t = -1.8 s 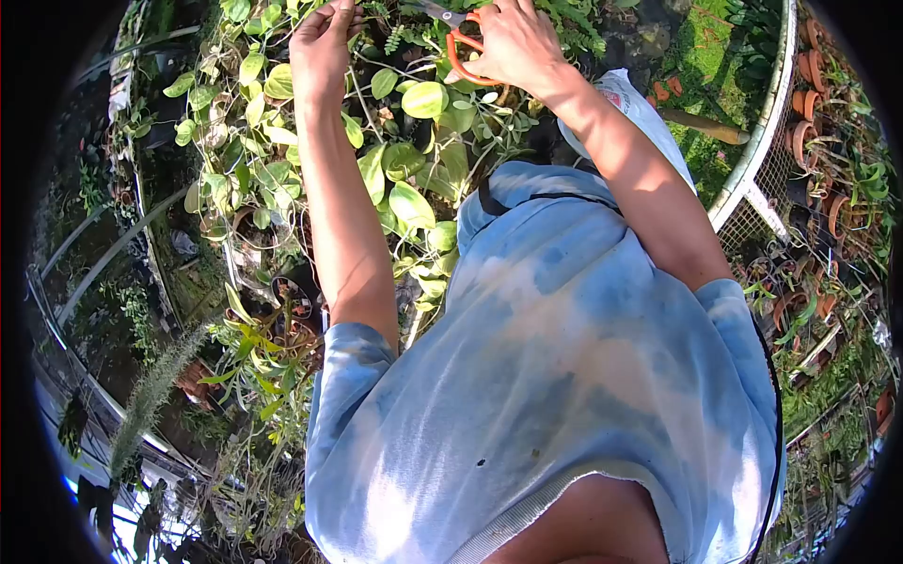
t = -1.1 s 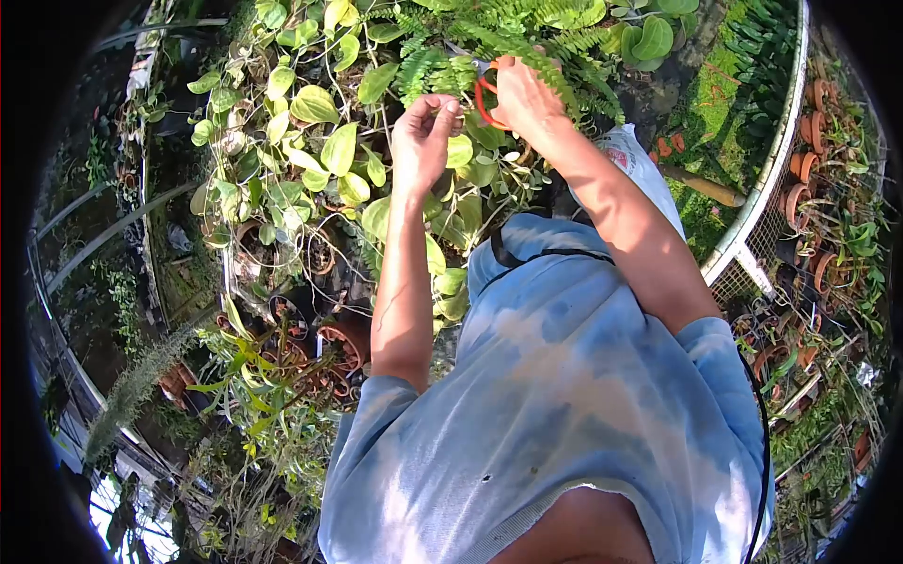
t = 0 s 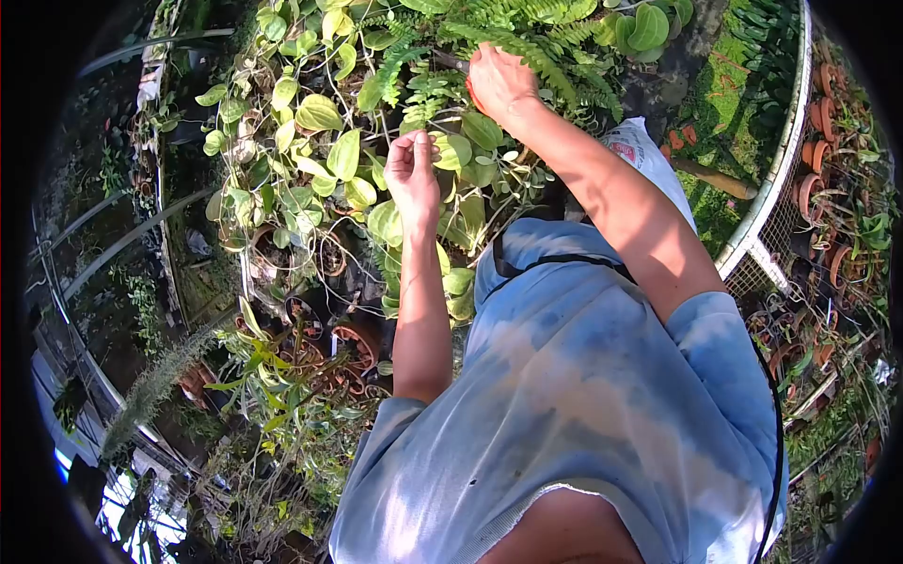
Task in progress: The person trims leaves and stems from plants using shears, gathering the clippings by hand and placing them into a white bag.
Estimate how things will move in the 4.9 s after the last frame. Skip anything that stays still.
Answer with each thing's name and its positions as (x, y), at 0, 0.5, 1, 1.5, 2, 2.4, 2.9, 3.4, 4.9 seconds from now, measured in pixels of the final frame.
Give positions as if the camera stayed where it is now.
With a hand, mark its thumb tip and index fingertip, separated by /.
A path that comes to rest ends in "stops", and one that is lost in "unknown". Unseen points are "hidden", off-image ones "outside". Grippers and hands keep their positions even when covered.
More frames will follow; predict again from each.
orange-handled shears: (467, 69) hidden hidden hidden (598, 153) (697, 253) (707, 277) (703, 272) (664, 226)
green fern frond: (429, 96) (420, 95) (417, 97) (412, 99) (593, 204) (675, 248) (653, 245) hidden hidden
left hand: (422, 135)/(425, 135) (413, 133)/(417, 131) (406, 135)/(410, 136) (416, 137)/(419, 136) (547, 223)/(548, 219) (634, 214)/(627, 206) (616, 228)/(610, 220) (633, 269)/(627, 263) (581, 177)/(575, 162)
right hand: (483, 74)/(487, 66) (470, 66)/(475, 63) (466, 59)/(468, 49) (467, 57)/(474, 55) (596, 185)/(610, 148) (679, 254)/(684, 268) (692, 279)/(690, 292) (690, 280)/(688, 289) (649, 254)/(650, 235)

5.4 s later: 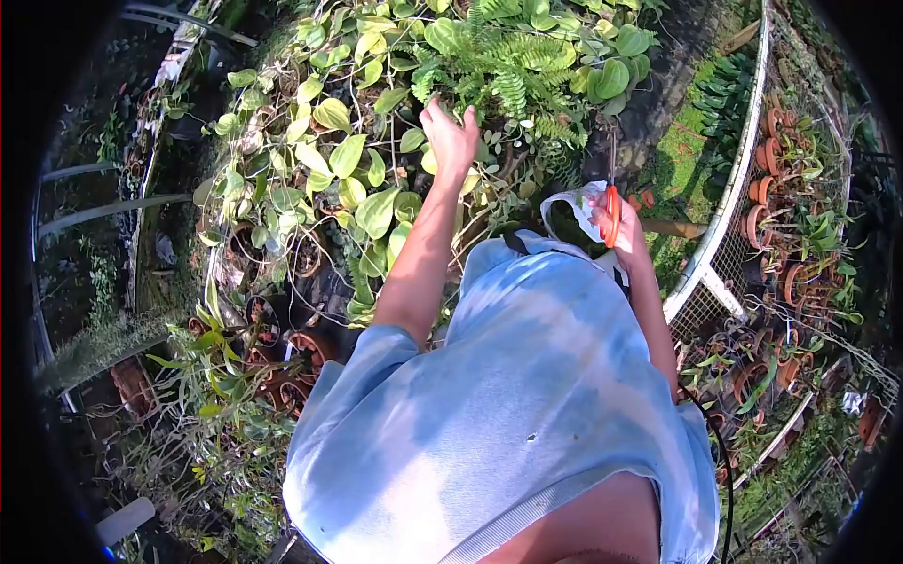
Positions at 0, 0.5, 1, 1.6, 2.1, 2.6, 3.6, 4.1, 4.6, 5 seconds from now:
orange-handled shears: (612, 193) (595, 187) (583, 176) (591, 175) (586, 178) (582, 181) (548, 150) (555, 159) (570, 172) (570, 172)
left hand: (470, 110)/(436, 95) (489, 110)/(487, 103) (475, 73)/(468, 66) (481, 104)/(492, 95) (477, 116)/(486, 101) (462, 76)/(465, 47) (420, 58)/(430, 43) (428, 64)/(430, 54) (419, 58)/(412, 57) (448, 63)/(436, 59)
right hand: (591, 209)/(596, 206) (574, 200)/(584, 200) (562, 190)/(576, 193) (570, 188)/(583, 190) (566, 190)/(582, 196) (563, 197)/(579, 197) (538, 172)/(545, 162) (535, 182)/(553, 175) (551, 192)/(570, 189) (548, 191)/(568, 190)

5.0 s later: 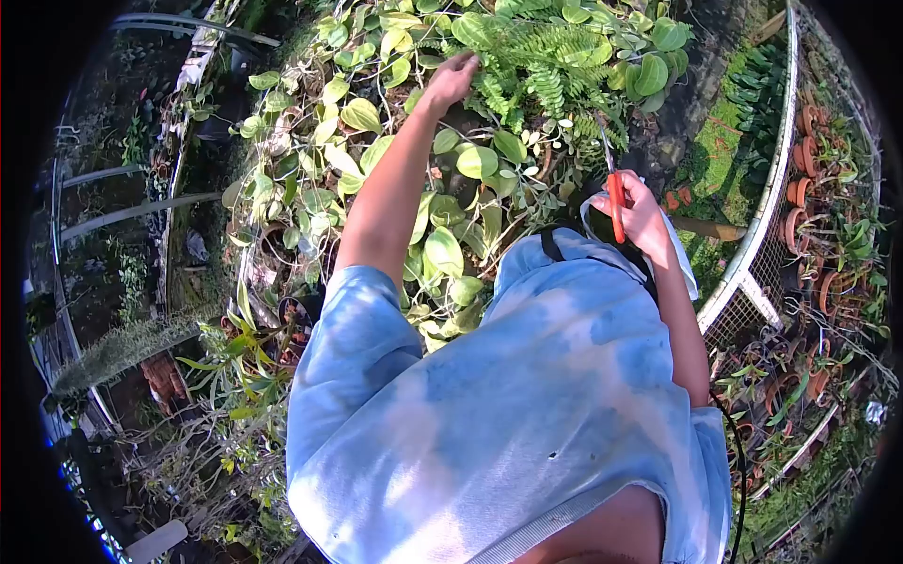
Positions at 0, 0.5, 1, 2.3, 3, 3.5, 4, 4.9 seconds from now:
orange-handled shears: (614, 179) (597, 175) (603, 181) (576, 143) (594, 148) (598, 148) (593, 154) (588, 146)
left hand: (480, 60)/(467, 55) (542, 107)/(530, 87) (466, 78)/(446, 70) (524, 94)/(491, 70) (507, 74)/(519, 71) (474, 57)/(467, 48) (476, 66)/(472, 50) (490, 63)/(495, 56)
right hand: (591, 199)/(612, 198) (578, 198)/(590, 187) (582, 201)/(597, 193) (557, 162)/(574, 163) (578, 165)/(590, 163) (578, 162)/(595, 165) (577, 172)/(589, 167) (577, 165)/(585, 164)

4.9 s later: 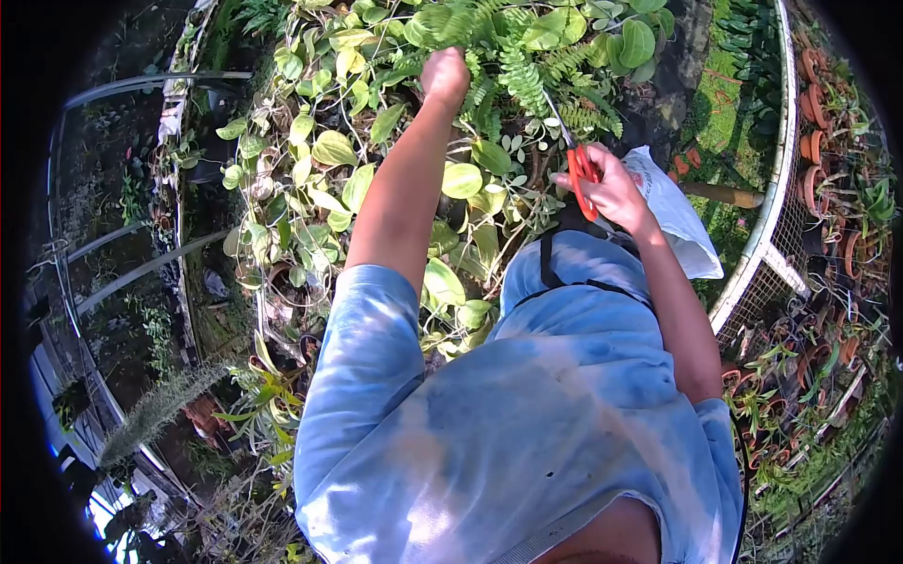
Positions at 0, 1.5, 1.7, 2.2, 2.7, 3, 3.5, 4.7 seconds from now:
orange-handled shears: (574, 151) (479, 92) (469, 82) (465, 83) (473, 85) (492, 96) (536, 105) (721, 264)
green fern frond: (466, 28) (434, 25) (433, 27) (432, 31) (434, 33) (434, 35) (502, 71) hidden
left hand: (451, 65)/(456, 56) (419, 47)/(422, 53) (426, 52)/(426, 56) (427, 59)/(419, 61) (424, 60)/(423, 62) (425, 67)/(421, 68) (484, 115)/(478, 110) (666, 233)/(654, 230)
right hand: (564, 178)/(574, 172) (469, 120)/(501, 93) (478, 113)/(495, 78) (476, 104)/(487, 80) (482, 106)/(491, 86) (490, 136)/(519, 93) (519, 147)/(561, 112) (694, 280)/(706, 274)

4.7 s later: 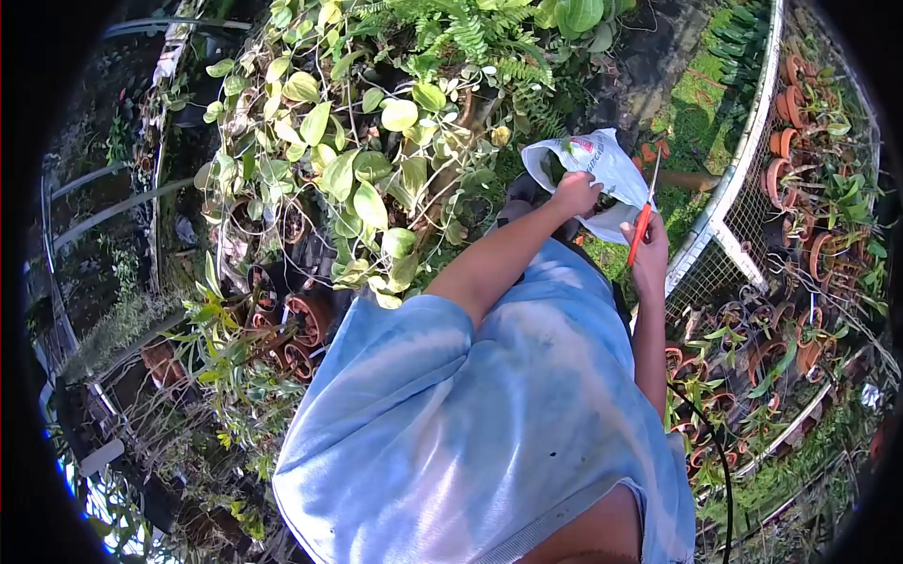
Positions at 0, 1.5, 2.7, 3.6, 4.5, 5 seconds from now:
orange-handled shears: (648, 209) (577, 121) (687, 201) (651, 173) (565, 120) (572, 130)
left hand: (601, 187)/(591, 185) (450, 60)/(441, 44) (596, 84)/(593, 75) (510, 94)/(500, 85) (457, 83)/(455, 79) (442, 52)/(439, 55)
right hand: (616, 221)/(632, 219) (551, 142)/(568, 139) (664, 208)/(667, 210) (630, 191)/(638, 194) (543, 144)/(558, 146) (551, 152)/(565, 157)

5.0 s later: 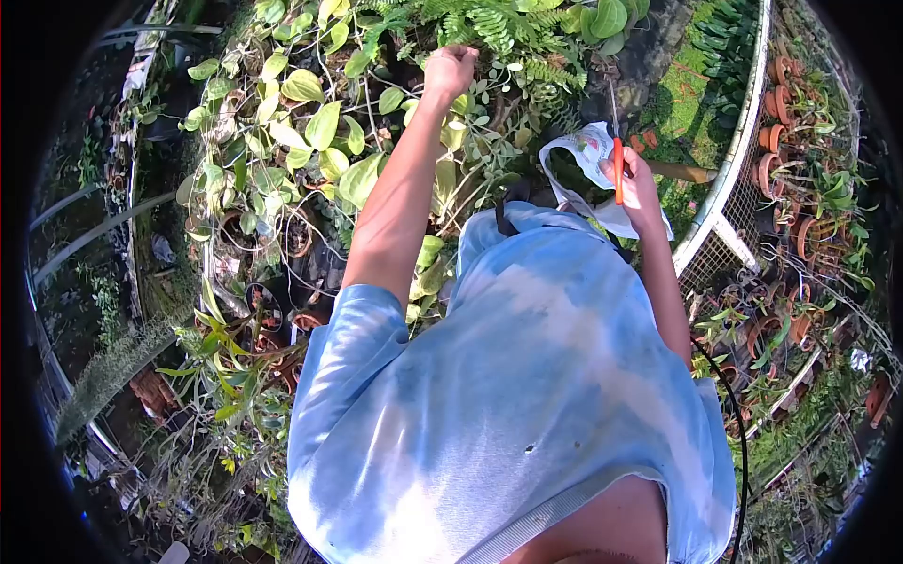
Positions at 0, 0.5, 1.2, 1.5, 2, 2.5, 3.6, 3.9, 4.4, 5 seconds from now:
orange-handled shears: (618, 142) (617, 146) (669, 166) (676, 194) (657, 215) (662, 219) (726, 141) (702, 117) (705, 101) (671, 90)
white plastic sack: (593, 175) (593, 175) (593, 175) (593, 175) (599, 174) (604, 174) (691, 117) (664, 95) (668, 80) (671, 76)
left hand: (476, 52)/(469, 55) (465, 50)/(459, 50) (615, 169)/(621, 164) (641, 158)/(631, 157) (587, 193)/(569, 166) (567, 173)/(544, 165) (666, 88)/(668, 86) (634, 77)/(633, 78) (645, 84)/(639, 74) (535, 32)/(526, 11)
right hand: (599, 162)/(610, 167) (597, 165)/(609, 168) (652, 175)/(652, 182) (659, 195)/(668, 207) (645, 218)/(663, 220) (666, 225)/(670, 220) (718, 144)/(717, 144) (696, 121)/(696, 126) (699, 100)/(703, 106) (652, 100)/(657, 110)

